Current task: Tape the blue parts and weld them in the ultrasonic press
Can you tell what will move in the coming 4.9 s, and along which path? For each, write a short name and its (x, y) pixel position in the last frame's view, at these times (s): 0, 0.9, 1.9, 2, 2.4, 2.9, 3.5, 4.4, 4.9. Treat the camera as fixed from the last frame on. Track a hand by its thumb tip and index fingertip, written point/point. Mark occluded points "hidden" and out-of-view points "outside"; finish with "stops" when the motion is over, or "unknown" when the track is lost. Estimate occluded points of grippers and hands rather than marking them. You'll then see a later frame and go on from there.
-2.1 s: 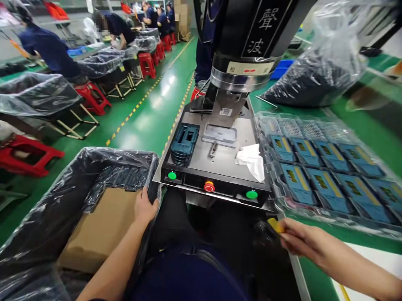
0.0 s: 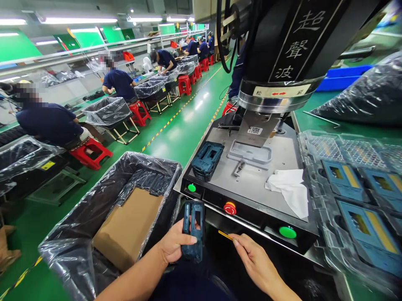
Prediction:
blue plastic housing: (193, 230) (214, 240) (223, 247) (222, 247) (224, 250) (225, 247) (221, 235) (250, 152) (247, 151)
yellow strip: (225, 236) (234, 231) (232, 237) (232, 236) (223, 235) (218, 240) (219, 240) (247, 155) (244, 153)
left hand: (196, 242)/(196, 227) (213, 230)/(216, 228) (211, 220)/(226, 231) (210, 220)/(225, 233) (213, 223)/(230, 235) (214, 224)/(230, 232) (213, 226)/(220, 226) (174, 205)/(169, 199) (174, 205)/(170, 200)
right hand: (234, 242)/(227, 239) (242, 237)/(233, 233) (246, 235)/(237, 234) (246, 235)/(238, 234) (231, 260)/(221, 247) (221, 266)/(214, 251) (228, 259)/(231, 228) (259, 161)/(257, 153) (251, 155)/(252, 150)

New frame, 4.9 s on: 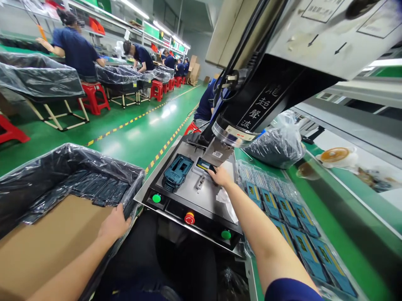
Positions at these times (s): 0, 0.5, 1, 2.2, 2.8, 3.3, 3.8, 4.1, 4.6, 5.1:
left hand: (130, 215)/(124, 210) (129, 214)/(122, 206) (130, 214)/(123, 207) (137, 214)/(132, 201) (157, 218)/(155, 198) (143, 207)/(134, 194) (129, 214)/(123, 212) stops
right hand: (209, 170)/(210, 166) (215, 203)/(212, 197) (203, 178)/(205, 169) (215, 217)/(211, 218) (215, 236)/(212, 239) (215, 236)/(212, 238) (219, 198)/(217, 196) (214, 179)/(215, 175) (211, 174)/(214, 172) (212, 174)/(211, 176)

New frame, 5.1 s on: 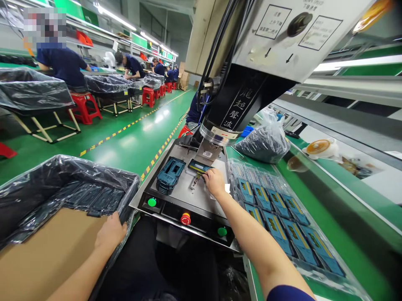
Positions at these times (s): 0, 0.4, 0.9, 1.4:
blue plastic housing: (200, 168) (201, 200) (180, 250) (175, 253)
yellow strip: (198, 170) (191, 195) (179, 241) hidden
left hand: (125, 220)/(120, 218) (127, 218)/(120, 209) (171, 233)/(167, 228) (169, 239)/(167, 235)
right hand: (204, 174)/(204, 176) (210, 207)/(209, 205) (189, 232)/(188, 237) (181, 245)/(182, 244)

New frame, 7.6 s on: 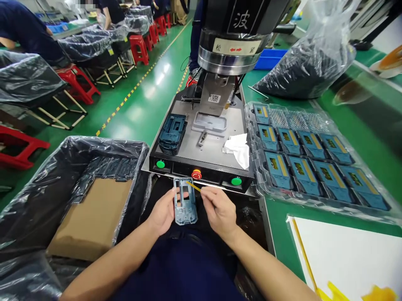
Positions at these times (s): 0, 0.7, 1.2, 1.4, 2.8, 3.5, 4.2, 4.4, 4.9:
blue plastic housing: (185, 201) (189, 198) (189, 199) (186, 198) hidden (208, 120) (212, 121) stops
yellow strip: (195, 187) (182, 189) (182, 190) (179, 195) hidden (205, 122) stops
left hand: (176, 188)/(182, 189) (178, 185)/(190, 182) (178, 188)/(190, 184) (174, 185)/(187, 183) (146, 182)/(140, 181) (145, 182)/(140, 181) (152, 184)/(145, 173) (169, 185)/(166, 169) (171, 187)/(171, 170)
right hand: (203, 196)/(198, 192) (185, 206)/(179, 198) (178, 214)/(177, 199) (184, 216)/(187, 193) unknown

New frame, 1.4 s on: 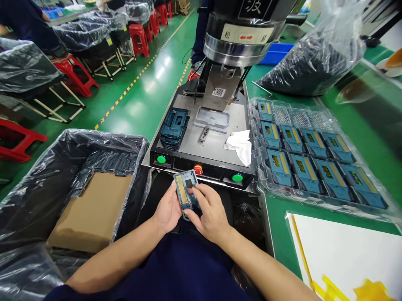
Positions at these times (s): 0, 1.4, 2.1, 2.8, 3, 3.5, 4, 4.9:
blue plastic housing: (188, 193) hidden (211, 115) (215, 117) stops
yellow strip: (182, 190) hidden (208, 117) (211, 117) (211, 117) (211, 117) hidden hidden
left hand: (176, 180)/(189, 179) (146, 177)/(140, 175) (146, 177)/(141, 175) (153, 178)/(146, 168) (170, 180)/(167, 164) (173, 182)/(172, 166) (149, 171)/(142, 161) (146, 175)/(139, 168)

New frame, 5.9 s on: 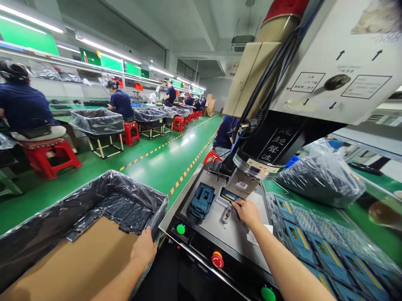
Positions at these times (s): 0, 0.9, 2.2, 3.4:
blue plastic housing: (229, 216) (215, 279) outside outside
left hand: (153, 241)/(149, 229) (172, 254)/(168, 236) outside/(201, 276) outside/(202, 287)

